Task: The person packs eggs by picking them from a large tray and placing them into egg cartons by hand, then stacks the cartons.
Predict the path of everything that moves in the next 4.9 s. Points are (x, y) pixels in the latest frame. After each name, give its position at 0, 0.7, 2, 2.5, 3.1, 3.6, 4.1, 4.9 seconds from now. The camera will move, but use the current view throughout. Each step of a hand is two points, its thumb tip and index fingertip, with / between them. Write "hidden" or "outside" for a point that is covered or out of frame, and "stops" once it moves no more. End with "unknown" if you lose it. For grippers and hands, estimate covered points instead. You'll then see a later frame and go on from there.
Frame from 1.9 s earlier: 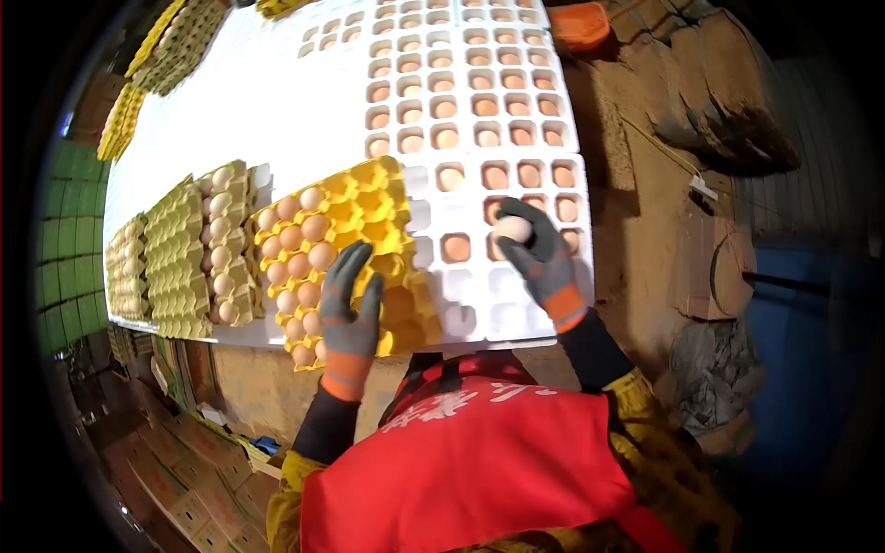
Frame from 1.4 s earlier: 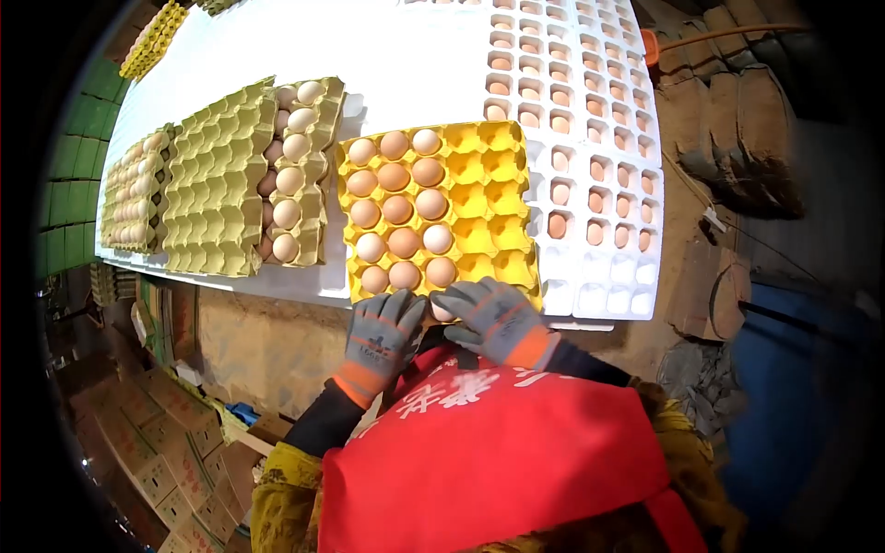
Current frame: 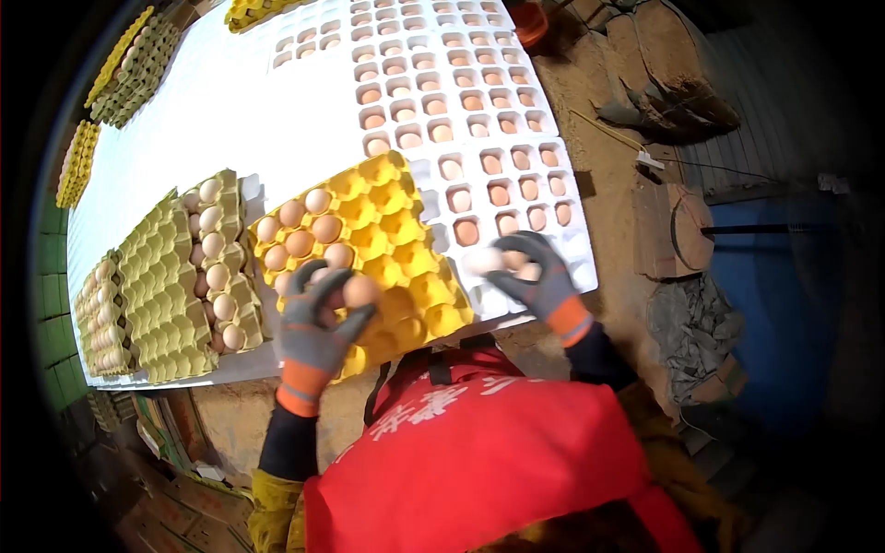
handful of eggs: (501, 261) (584, 248) hidden hidden hidden hidden hidden hidden
handful of eggs: (346, 289) (488, 250) hidden hidden hidden hidden hidden hidden
handful of eggs: hidden hidden (330, 262) (314, 221) (325, 196) (538, 286) (485, 216) (328, 125)
handful of eggs: hidden hidden hidden (301, 350) (298, 347) (354, 342) (414, 335) (325, 150)
left hand: (371, 311)/(355, 272) (501, 273)/(504, 240) (342, 390)/(331, 360) (311, 365)/(302, 341) (280, 337)/(303, 321) (495, 318)/(497, 289) (417, 343)/(409, 308) (332, 148)/(321, 129)
right hand: (487, 281)/(494, 250) (591, 244)/(583, 223) (345, 279)/(325, 256) (332, 245)/(313, 214) (326, 215)/(321, 179) (539, 303)/(540, 278) (487, 201)/(469, 186) (335, 121)/(324, 107)

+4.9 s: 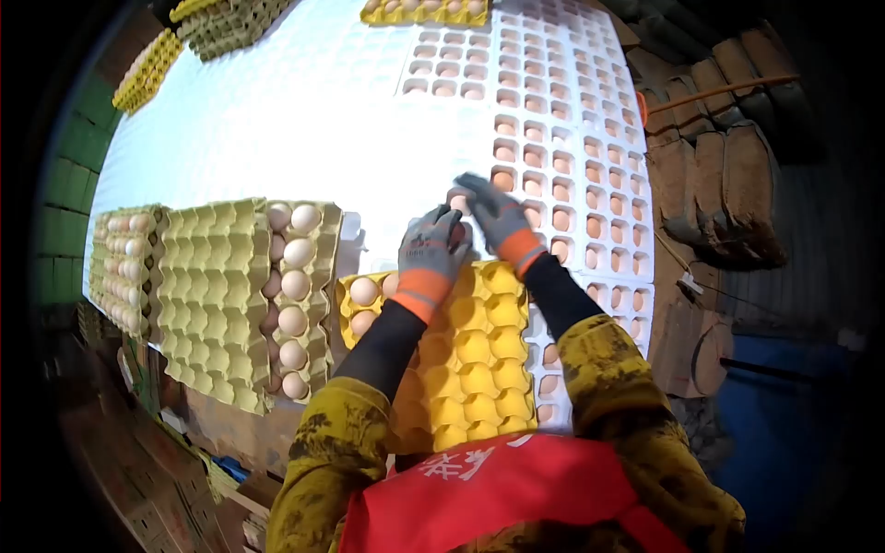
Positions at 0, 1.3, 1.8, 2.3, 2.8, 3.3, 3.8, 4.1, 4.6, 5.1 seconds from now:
handful of eggs: hidden (427, 314) (435, 276) (474, 142) hidden hidden hidden hidden hidden hidden
handful of eggs: hidden (370, 354) (348, 313) hidden hidden hidden hidden hidden hidden hidden
handful of eggs: hidden hidden hidden hidden hidden hidden (424, 319) (411, 293) (441, 149) (423, 107)
left hand: (463, 237)/(457, 210) (370, 379)/(372, 351) (359, 321)/(337, 291) (435, 162)/(429, 135) (354, 240)/(347, 202) (367, 334)/(363, 324) (362, 346)/(347, 326) (388, 351)/(356, 313) (356, 403)/(342, 383) (375, 392)/(356, 372)
right hand: (470, 203)/(462, 179) (434, 327)/(417, 303) (430, 294)/(439, 261) (466, 142)/(458, 129) (444, 127)/(442, 105) (374, 295)/(349, 296) (412, 298)/(396, 287) (410, 300)/(403, 276) (446, 148)/(435, 127) (424, 114)/(428, 96)

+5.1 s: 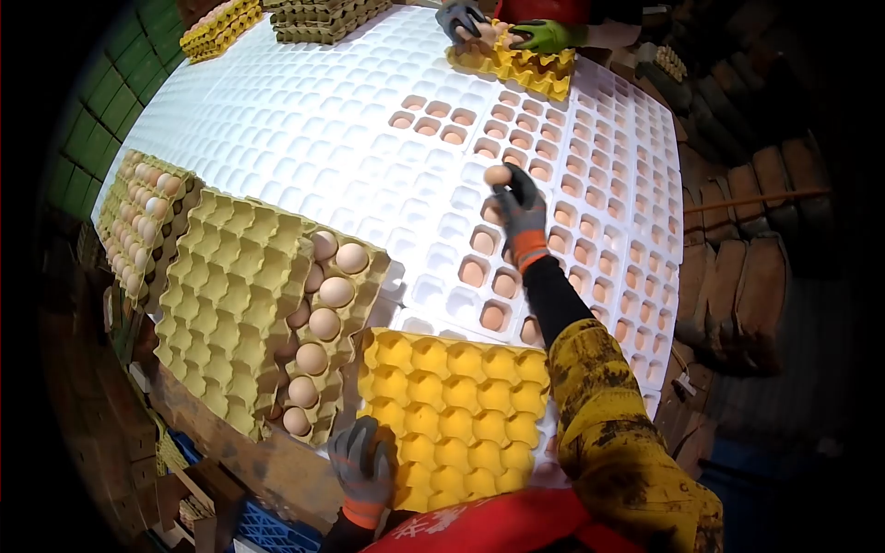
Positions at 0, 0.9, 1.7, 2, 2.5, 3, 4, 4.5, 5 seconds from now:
yellow egg tray: (454, 418) (454, 421) (461, 420) (440, 410) (204, 244) (227, 286) (126, 208) stops
olive cardboard egg tray: (141, 218) (141, 218) (141, 218) (141, 218) (141, 218) (141, 218) (278, 315) stops
handful of eggs: hidden hidden hidden hidden hidden hidden (274, 427) (319, 461) (317, 397)
handful of eggs: hidden hidden hidden hidden hidden hidden hidden (196, 360) (212, 339)
left hand: (381, 449)/(369, 428) (380, 451)/(373, 426) (380, 491)/(350, 458) outside/(252, 513) (118, 366)/(140, 344) (148, 348)/(148, 322) (241, 430)/(246, 412) (201, 356)/(219, 340) (217, 339)/(240, 315)
right hand: (496, 184)/(503, 166) (512, 197)/(518, 172) (532, 490)/(548, 454) (556, 499)/(577, 455) (212, 379)/(244, 315) (246, 376)/(278, 331) (274, 447)/(281, 421) (311, 441)/(327, 411) (297, 399)/(307, 371)

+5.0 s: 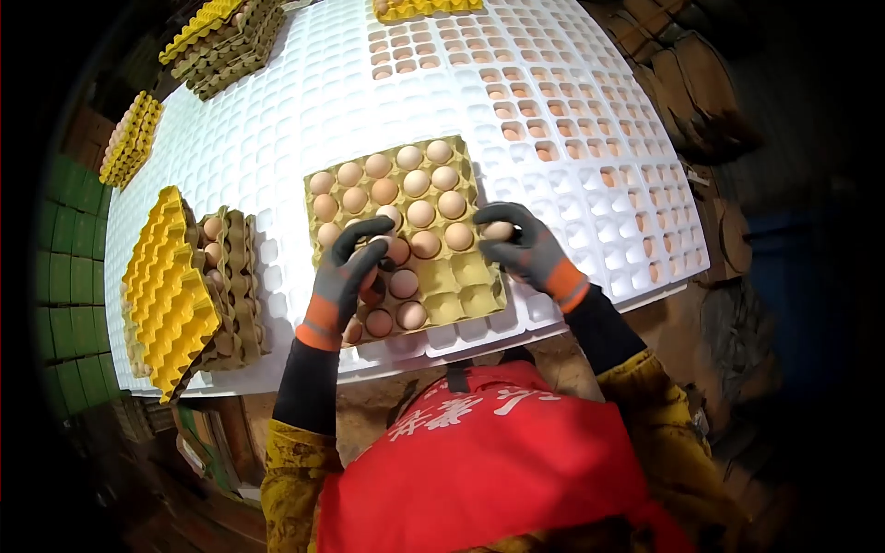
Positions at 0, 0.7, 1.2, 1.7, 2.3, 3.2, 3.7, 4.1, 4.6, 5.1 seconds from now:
handful of eggs: (498, 234) (606, 220) (611, 172) hidden hidden hidden hidden hidden hidden hidden
handful of eggs: (373, 267) (537, 207) (548, 155) hidden hidden hidden hidden hidden hidden hidden
handful of eggs: hidden hidden hidden hidden (455, 200) (494, 136) (541, 174) (650, 238) (641, 220) hidden
handful of eggs: hidden hidden hidden hidden hidden (362, 146) (414, 160) (576, 220) (585, 199) (579, 230)
left hand: (385, 253)/(388, 228) (542, 230)/(538, 194) (556, 165)/(557, 145) (550, 181)/(546, 160) (429, 230)/(435, 197) (375, 141)/(375, 126) (407, 138)/(428, 152) (587, 236)/(578, 209) (594, 222)/(593, 199) (580, 228)/(581, 199)
right hand: (485, 247)/(476, 224) (600, 229)/(601, 209) (613, 186)/(604, 167) (617, 181)/(618, 162) (466, 219)/(448, 185) (489, 120)/(478, 112) (552, 153)/(522, 159) (642, 243)/(647, 227) (640, 221)/(632, 207) (630, 255)/(627, 234)

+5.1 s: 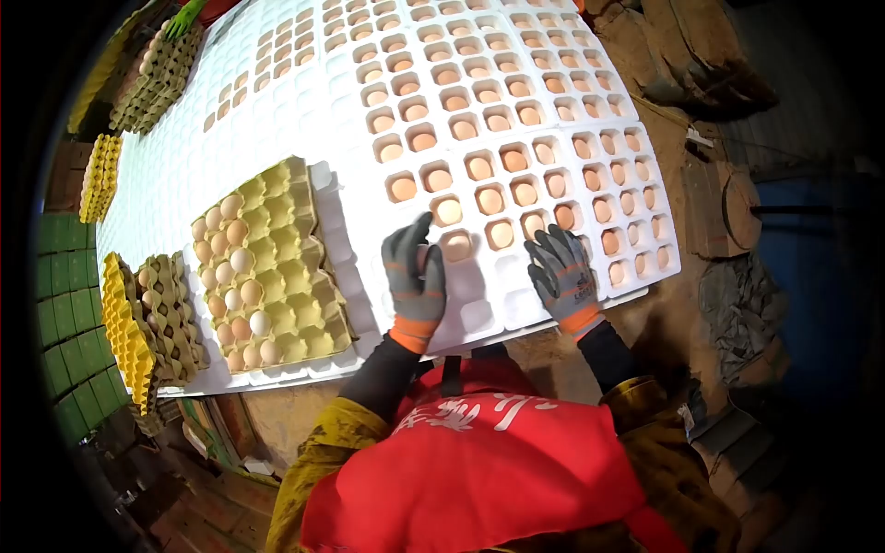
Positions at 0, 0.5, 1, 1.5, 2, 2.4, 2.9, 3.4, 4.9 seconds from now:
handful of eggs: hidden hidden (255, 334) (240, 303) (286, 298) (501, 305) (547, 289) hidden hidden
handful of eggs: hidden (223, 373) (197, 359) (177, 339) (232, 254) (385, 308) hidden hidden hidden
left hand: (430, 252)/(422, 215) (228, 377)/(210, 347) (190, 363)/(193, 346) (169, 347)/(174, 308) (240, 273)/(234, 253) (391, 336)/(386, 298) (426, 231)/(426, 202) (487, 335)/(502, 305) (189, 256)/(186, 245)
right hand: (534, 269)/(528, 242) (292, 357)/(274, 328) (254, 338)/(249, 313) (234, 316)/(230, 272) (277, 316)/(290, 276) (489, 316)/(501, 283) (552, 265)/(537, 238) (546, 291)/(533, 273) (192, 241)/(187, 213)

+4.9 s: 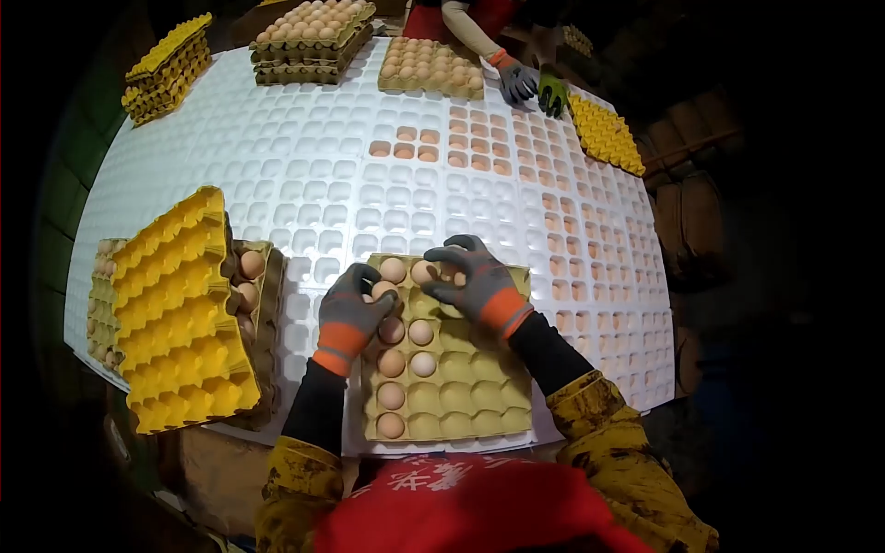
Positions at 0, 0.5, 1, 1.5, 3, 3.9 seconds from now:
handful of eggs: (437, 274) (520, 325) (639, 417) (594, 422) (581, 353) hidden
handful of eggs: (382, 292) (396, 268) (457, 283) (568, 430) hidden hidden
left hand: (388, 292)/(373, 274) (394, 283)/(401, 257) (461, 298)/(453, 271) (566, 445)/(570, 424) (577, 408)/(587, 373) (373, 346)/(377, 341)
right hand: (432, 286)/(432, 253) (521, 335)/(513, 308) (640, 419)/(638, 410) (590, 431)/(594, 412) (572, 367)/(583, 337) (514, 352)/(509, 337)

